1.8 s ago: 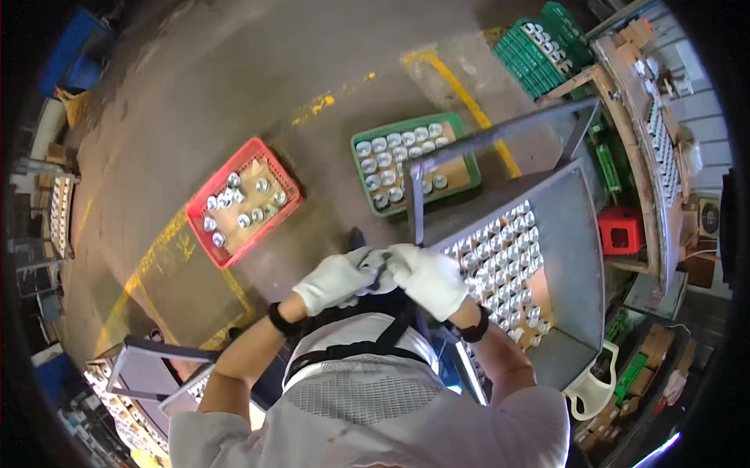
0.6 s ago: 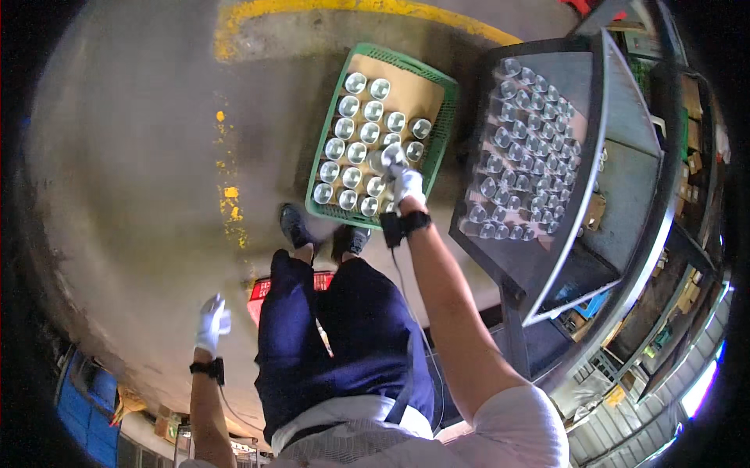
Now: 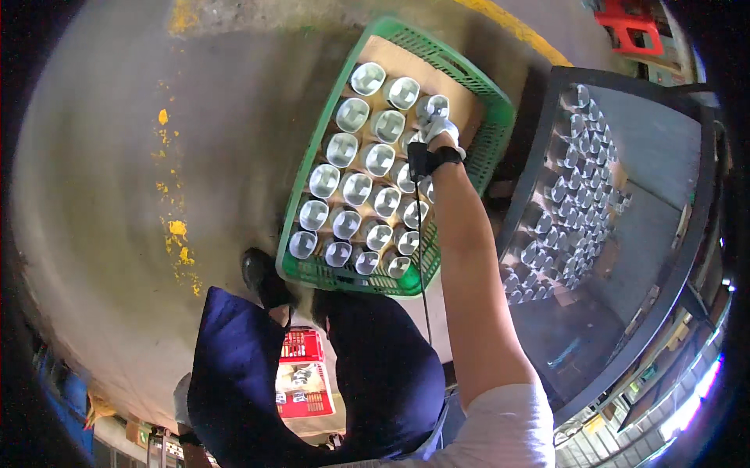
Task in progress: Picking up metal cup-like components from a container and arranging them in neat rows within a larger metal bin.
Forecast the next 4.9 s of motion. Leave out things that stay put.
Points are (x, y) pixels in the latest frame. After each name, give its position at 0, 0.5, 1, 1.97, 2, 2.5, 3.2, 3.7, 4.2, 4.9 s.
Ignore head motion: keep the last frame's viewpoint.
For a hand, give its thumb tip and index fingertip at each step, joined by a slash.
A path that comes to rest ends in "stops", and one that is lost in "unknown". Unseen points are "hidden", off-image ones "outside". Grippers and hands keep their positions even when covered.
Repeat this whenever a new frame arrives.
left hand: (190, 382)/(191, 378) (158, 386)/(157, 372) unknown
right hand: (425, 114)/(420, 117) (387, 206)/(387, 207) (381, 449)/(384, 442) (582, 385)/(582, 377) (585, 382)/(585, 375) (620, 343)/(618, 336) (604, 305)/(603, 301) (596, 280)/(593, 277) (571, 272)/(570, 267) (548, 247)/(549, 242)

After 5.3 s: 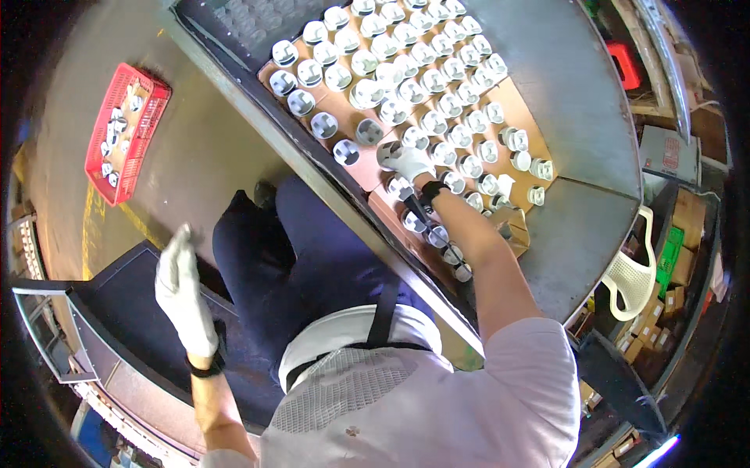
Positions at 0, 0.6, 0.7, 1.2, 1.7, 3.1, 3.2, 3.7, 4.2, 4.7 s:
silver metal piston: (390, 154) (450, 157) (464, 175) (466, 189) (469, 195) (489, 245) (487, 253) (484, 300) (480, 310) (421, 174)
left hand: (186, 251)/(186, 230) (395, 149)/(416, 131) (415, 158)/(430, 140) (450, 197)/(445, 150) (437, 191)/(455, 152) (452, 198)/(447, 143) (449, 189)/(444, 137) (443, 190)/(440, 142) (421, 177)/(432, 165) (379, 121)/(383, 78)
right hand: (387, 160)/(396, 159) (455, 140)/(437, 135) (452, 141)/(438, 133) (449, 144)/(432, 139) (452, 159)/(440, 149) (482, 151)/(465, 132) (486, 147)/(471, 131) (488, 166)/(477, 143) (460, 189)/(458, 152) (411, 162)/(414, 163)

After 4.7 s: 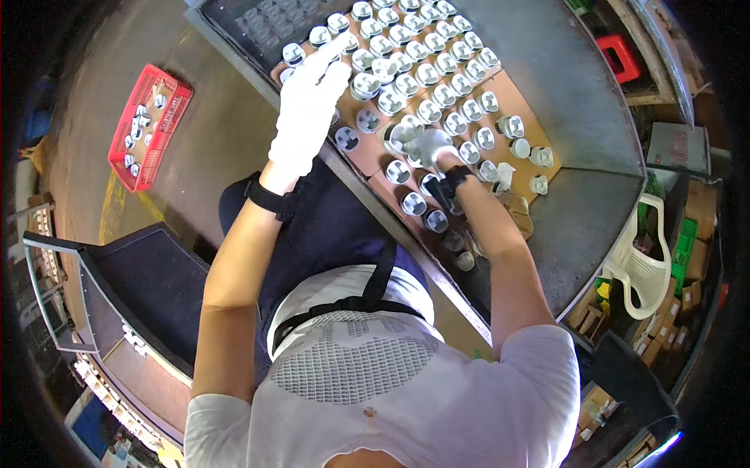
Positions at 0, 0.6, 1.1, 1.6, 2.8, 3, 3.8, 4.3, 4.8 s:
silver metal piston: (402, 139) (370, 153) (368, 144) (368, 144) hidden hidden hidden hidden hidden
silver metal piston: hidden (411, 89) (407, 86) (409, 74) (440, 169) (430, 175) (412, 183) (402, 169) (405, 155)
left hand: (346, 76)/(349, 47) (340, 95)/(350, 79) (345, 102)/(359, 84) (342, 102)/(356, 86) (419, 144)/(423, 117) (422, 137)/(422, 103) (412, 132)/(415, 98) (413, 137)/(407, 92) (421, 142)/(420, 99)
right hand: (406, 147)/(410, 148) (376, 172)/(379, 175) (410, 137)/(413, 136) (414, 139)/(414, 133) (438, 134)/(432, 117) (432, 139)/(430, 129) (419, 149)/(420, 142) (426, 133)/(422, 120) (442, 133)/(433, 121)

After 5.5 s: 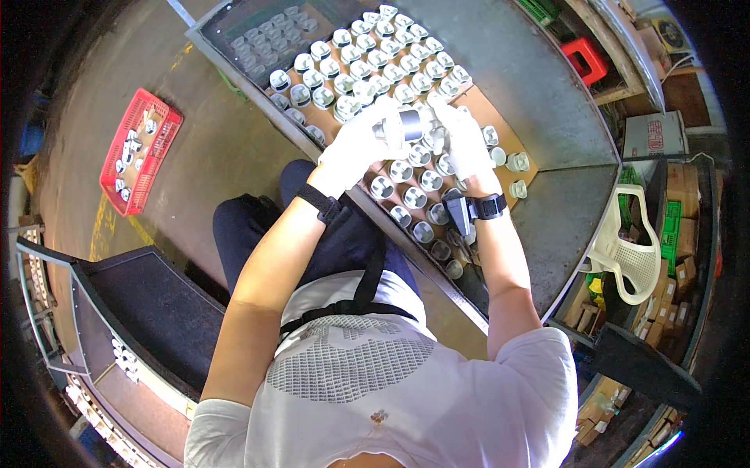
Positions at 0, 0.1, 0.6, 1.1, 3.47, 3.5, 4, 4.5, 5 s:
silver metal piston: (402, 128) (403, 127) (386, 109) (389, 111) (279, 77) (261, 81) (160, 166) (187, 125) (295, 63)
left hand: (413, 152)/(404, 113) (413, 150)/(405, 114) (386, 136)/(391, 129) (385, 139)/(391, 122) (289, 101)/(282, 71) (269, 102)/(263, 74) (139, 160)/(154, 149) (160, 118)/(174, 102) (297, 81)/(294, 38)
right hand: (439, 111)/(427, 103) (444, 113)/(433, 108) (420, 126)/(416, 109) (410, 106)/(396, 89) (426, 101)/(408, 95) (427, 100)/(408, 97) (388, 120)/(379, 120) (390, 127)/(383, 122) (423, 134)/(414, 126)

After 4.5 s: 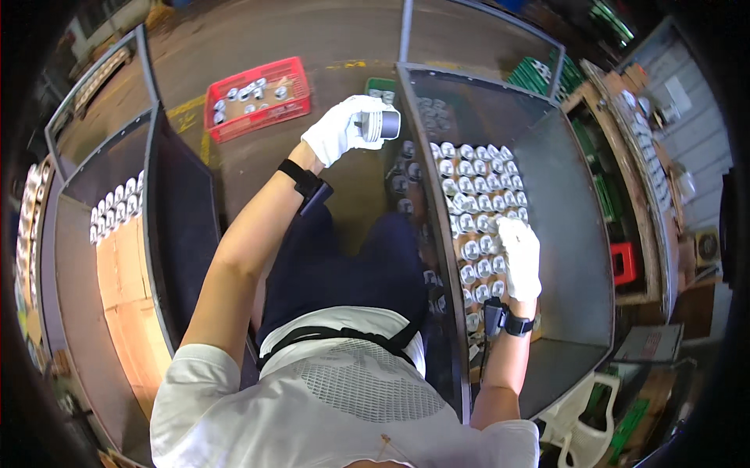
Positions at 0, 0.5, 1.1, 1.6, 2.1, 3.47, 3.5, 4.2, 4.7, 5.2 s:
silver metal piston: (381, 125) (499, 163) (539, 218) (552, 225) (544, 209) (512, 178) (511, 179) (494, 182) (478, 197) (466, 169)
left hand: (373, 102)/(383, 103) (465, 165)/(482, 139) (475, 215)/(495, 187) (475, 233)/(497, 208) (470, 237)/(492, 217) (455, 159)/(459, 156) (456, 160)/(460, 156) (453, 158)/(456, 157) (454, 159)/(459, 155) (447, 159)/(455, 156)
right hand: (503, 230)/(496, 226) (514, 247)/(508, 241) (507, 247)/(499, 244) (488, 224)/(475, 221) (474, 223)/(468, 216) (492, 218)/(490, 217) (491, 215)/(488, 218) (455, 226)/(457, 220) (456, 234)/(456, 231) (440, 203)/(437, 206)

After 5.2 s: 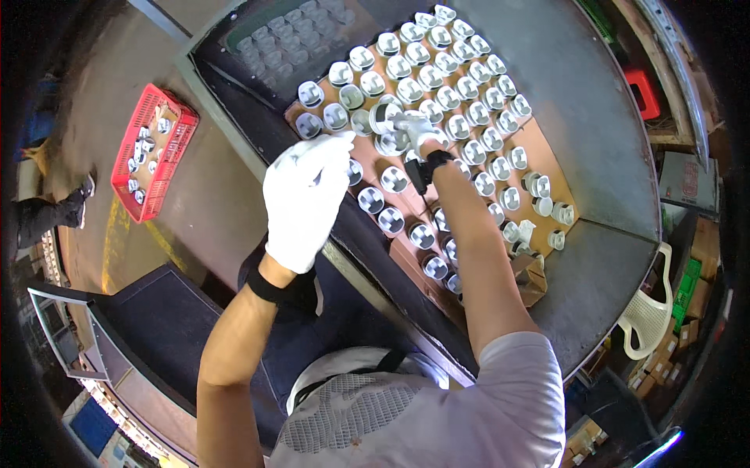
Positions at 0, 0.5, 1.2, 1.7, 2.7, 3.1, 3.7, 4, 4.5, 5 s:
silver metal piston: (388, 116) (381, 113) (419, 109) hidden hidden hidden hidden hidden hidden hidden
silver metal piston: (459, 171) (459, 171) (458, 172) (429, 189) (459, 217) (485, 244) (481, 228) (467, 228) (468, 242) (468, 238)
left hand: (332, 159)/(345, 140) (341, 170)/(353, 149) (344, 170)/(351, 151) (364, 172)/(363, 149) (452, 228)/(455, 173) (481, 303)/(503, 250) (472, 279)/(484, 224) (469, 260)/(467, 203) (453, 230)/(460, 190) (474, 236)/(461, 183)
right hand: (394, 125)/(394, 127) (375, 114)/(381, 120) (449, 169)/(451, 164) (445, 150)/(445, 147) (498, 201)/(480, 182) (481, 236)/(482, 201) (487, 207)/(477, 193) (480, 233)/(471, 217) (470, 241)/(468, 216) (478, 236)/(466, 219)

